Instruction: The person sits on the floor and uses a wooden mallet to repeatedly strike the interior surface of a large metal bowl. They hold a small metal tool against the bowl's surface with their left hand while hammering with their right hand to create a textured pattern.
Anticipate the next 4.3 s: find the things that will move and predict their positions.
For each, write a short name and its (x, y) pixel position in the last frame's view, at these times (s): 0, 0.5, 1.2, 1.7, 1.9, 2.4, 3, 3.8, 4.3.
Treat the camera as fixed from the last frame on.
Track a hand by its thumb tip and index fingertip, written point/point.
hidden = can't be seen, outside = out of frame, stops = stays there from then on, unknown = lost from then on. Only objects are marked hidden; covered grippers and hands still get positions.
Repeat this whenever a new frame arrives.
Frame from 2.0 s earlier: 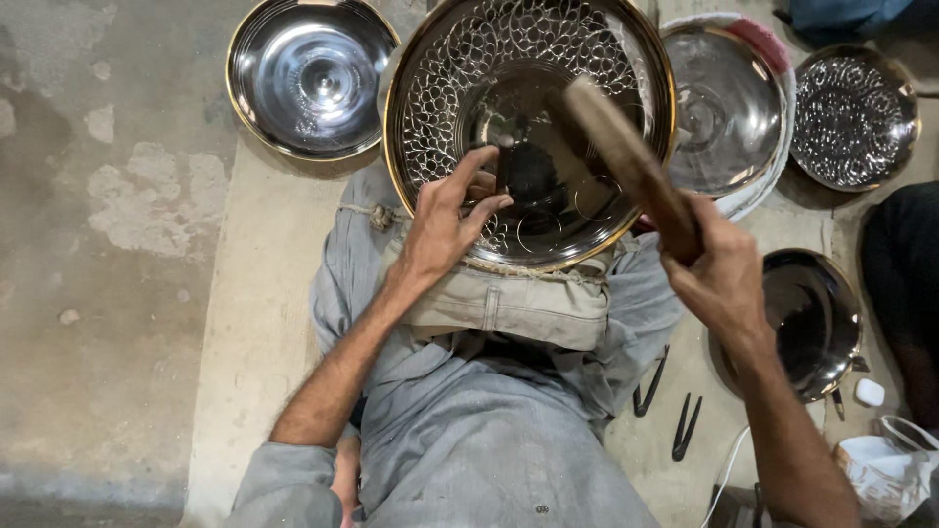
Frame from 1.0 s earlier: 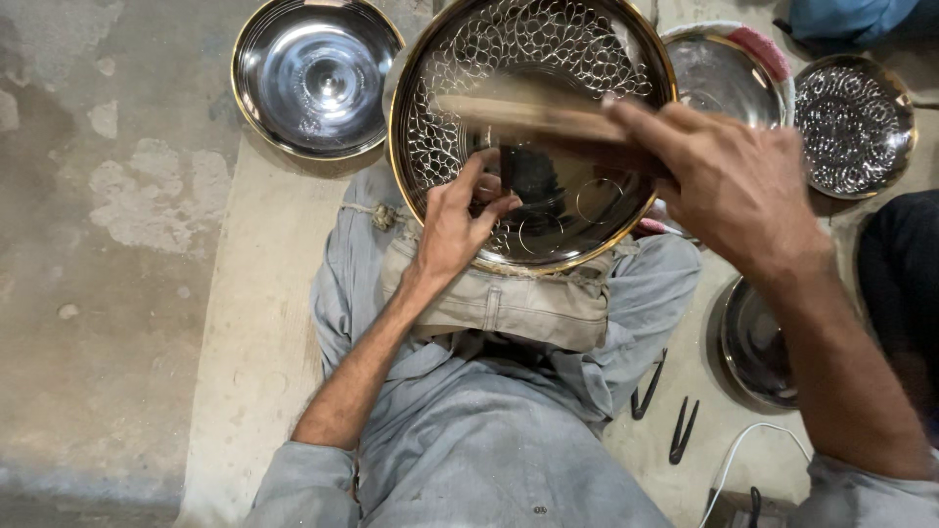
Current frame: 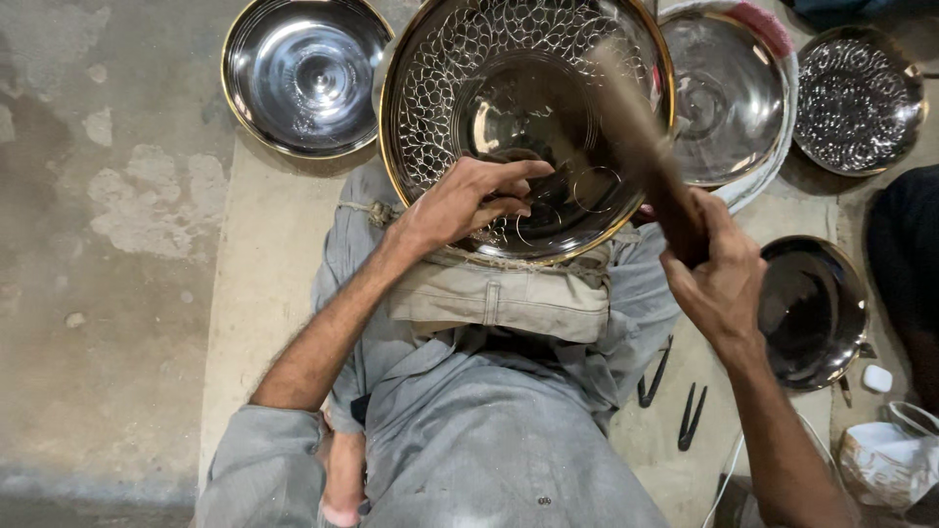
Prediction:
wooden mallet stick: (653, 161) (628, 182) (668, 219) (649, 242) (629, 238) (640, 207) (692, 112) (637, 138) (601, 121)
small metal chisel: (537, 186) (544, 191) (554, 197) (557, 214) (556, 219) (550, 198) (524, 171) (520, 168) (497, 157)
left hand: (529, 213)/(552, 164) (527, 217)/(558, 172) (529, 216)/(570, 184) (528, 215)/(574, 202) (526, 215)/(573, 204) (524, 210)/(562, 180) (514, 201)/(525, 150) (509, 201)/(515, 153) (508, 181)/(494, 133)
right hand: (668, 244)/(685, 193) (681, 242)/(693, 202) (643, 289)/(690, 249) (651, 290)/(671, 271) (643, 291)/(655, 266) (658, 275)/(675, 238) (662, 205)/(712, 116) (636, 201)/(648, 115) (674, 186)/(664, 112)

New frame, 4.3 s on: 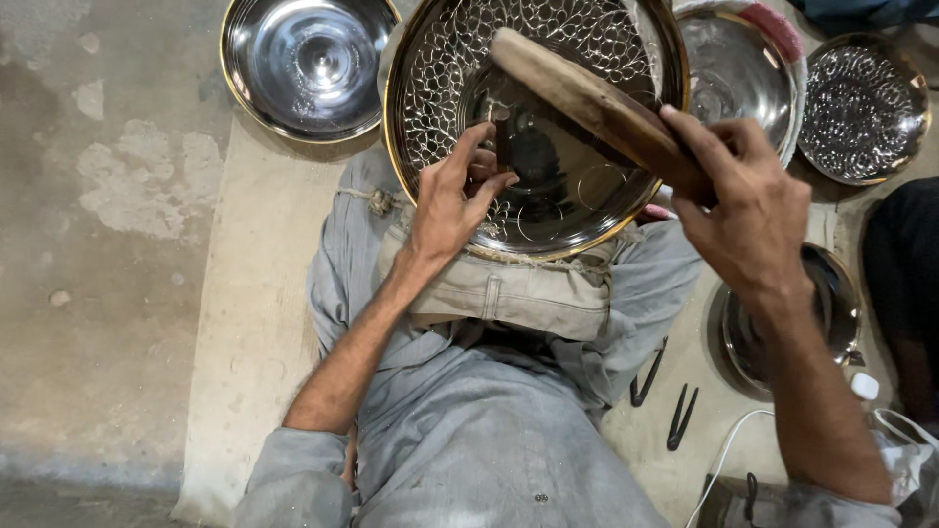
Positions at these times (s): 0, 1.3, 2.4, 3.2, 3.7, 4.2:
wooden mallet stick: (609, 117) (603, 115) (678, 207) (712, 190) (679, 115) (618, 141)
small metal chisel: (502, 150) (520, 150) (556, 186) (556, 177) (531, 159) (525, 159)
left hand: (512, 174)/(500, 124) (524, 174)/(528, 122) (537, 200)/(585, 174) (521, 195)/(561, 155) (525, 183)/(548, 134) (519, 181)/(535, 134)
right hand: (678, 187)/(673, 111) (681, 152)/(650, 86) (653, 271)/(681, 240) (651, 261)/(680, 228) (660, 208)/(714, 136) (686, 199)/(676, 143)

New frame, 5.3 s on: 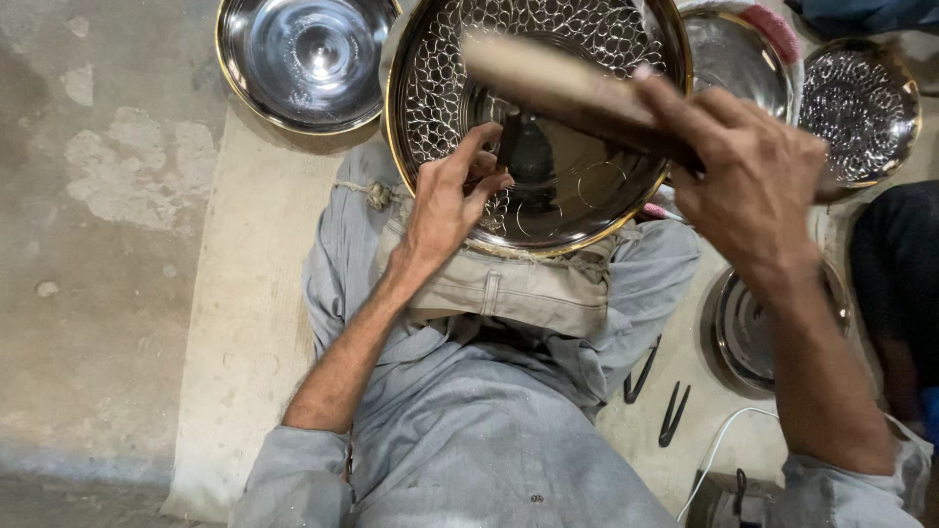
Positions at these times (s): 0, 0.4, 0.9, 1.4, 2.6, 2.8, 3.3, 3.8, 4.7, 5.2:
wooden mallet stick: (605, 103) (616, 85) (599, 95) (621, 113) (656, 235) (639, 210) (647, 172) (634, 147) (627, 100) (707, 293)
small metal chisel: (506, 144) (496, 138) (496, 138) (504, 136) (550, 187) (548, 181) (529, 157) (518, 143) (473, 146) (447, 154)
left hand: (509, 173)/(505, 127) (510, 165)/(496, 111) (509, 165)/(496, 114) (513, 169)/(508, 115) (521, 194)/(568, 172) (526, 189)/(571, 162) (495, 175)/(550, 133) (515, 170)/(530, 117) (484, 162)/(472, 115) (461, 188)/(439, 135)
right hand: (673, 149)/(654, 91) (654, 168)/(668, 76) (670, 134)/(642, 77) (692, 154)/(669, 90) (644, 270)/(688, 225) (650, 269)/(677, 215) (665, 248)/(693, 184) (681, 195)/(680, 136) (697, 151)/(695, 84) (644, 286)/(667, 284)

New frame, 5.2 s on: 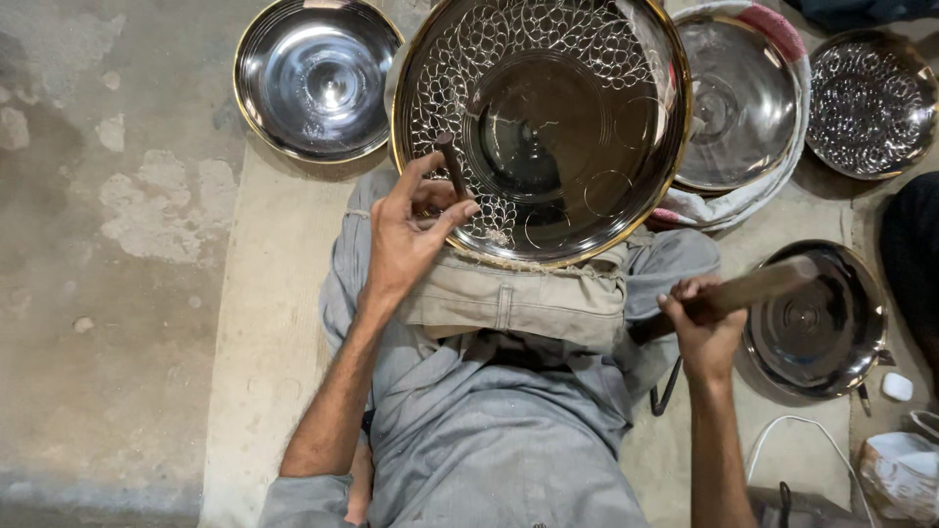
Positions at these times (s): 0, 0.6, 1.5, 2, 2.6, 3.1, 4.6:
wooden mallet stick: (729, 296) (727, 283) (497, 201) (505, 164) (622, 147) (798, 224) (668, 169)
small metal chisel: (455, 173) (460, 179) (322, 186) (344, 185) (431, 188) (491, 168) (561, 167)
left hand: (470, 206)/(446, 156) (477, 213)/(455, 163) (354, 205)/(312, 176) (379, 207)/(339, 177) (458, 221)/(425, 175) (503, 205)/(482, 141) (554, 191)/(580, 146)
right hand: (663, 293)/(687, 289) (642, 300)/(660, 301) (547, 272)/(508, 227) (533, 257)/(495, 207) (595, 246)/(607, 191) (716, 270)/(764, 226) (723, 229)/(724, 161)

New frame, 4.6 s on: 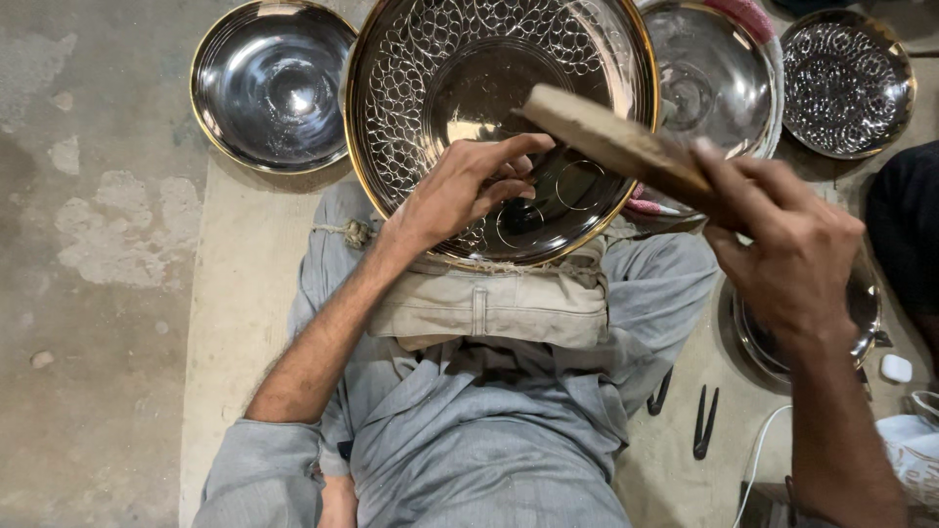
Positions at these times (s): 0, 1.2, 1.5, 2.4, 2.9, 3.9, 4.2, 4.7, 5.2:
wooden mallet stick: (646, 158) (661, 173) (722, 183) (669, 165) (673, 200) (725, 209) (717, 208) (715, 176) (702, 178)
small metal chisel: (537, 164) (550, 169) (555, 166) (541, 163) (526, 159) (559, 180) (536, 165) (543, 177) (542, 166)
left hand: (532, 189)/(555, 141) (534, 198)/(560, 143) (534, 201)/(558, 147) (526, 197)/(544, 145) (514, 180)/(538, 140) (529, 201)/(572, 159) (513, 199)/(546, 147) (513, 204)/(552, 159) (510, 200)/(540, 149)
right hand: (707, 218)/(702, 146) (709, 238)/(723, 167) (715, 235)/(738, 161) (713, 230)/(718, 156) (703, 269)/(722, 197) (649, 278)/(668, 270) (641, 277)/(665, 272) (655, 247)/(678, 240) (657, 241)/(680, 224)

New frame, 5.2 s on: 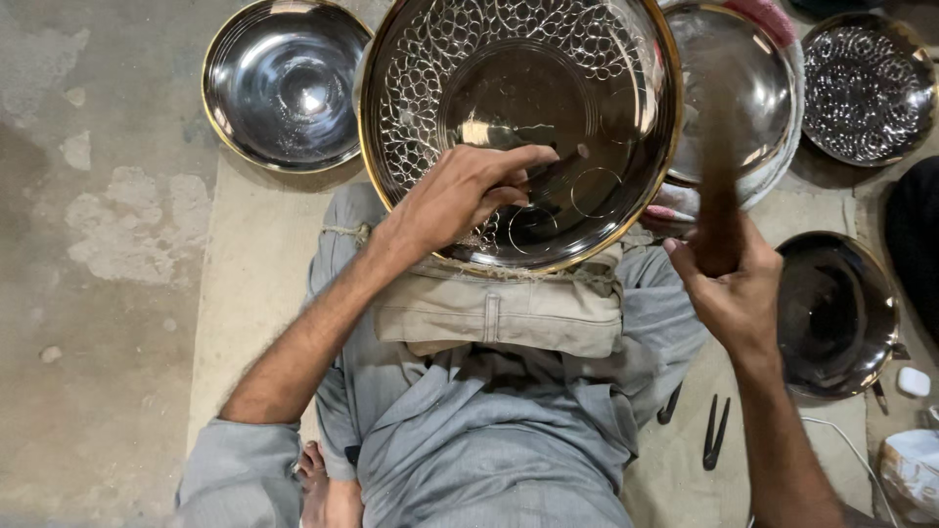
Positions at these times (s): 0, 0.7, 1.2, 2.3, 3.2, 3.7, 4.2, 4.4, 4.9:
wooden mallet stick: (719, 183) (625, 105) (618, 104) (729, 130) (691, 289) (679, 231) (678, 224) (664, 225) (708, 204)
small metal chisel: (555, 169) (495, 156) (500, 152) (552, 163) (565, 220) (567, 187) (569, 174) (571, 183) (571, 189)
left hand: (522, 202)/(554, 151) (514, 184)/(494, 133) (512, 178)/(499, 133) (531, 201)/(549, 151) (521, 206)/(579, 199) (536, 209)/(580, 177) (537, 205)/(574, 153) (539, 207)/(584, 162) (541, 211)/(584, 170)
right hand: (670, 246)/(695, 230) (701, 157)/(684, 77) (699, 140)/(662, 50) (688, 218)/(706, 166) (662, 267)/(683, 253) (670, 276)/(688, 258) (671, 279)/(691, 249) (667, 278)/(694, 240) (696, 254)/(718, 235)

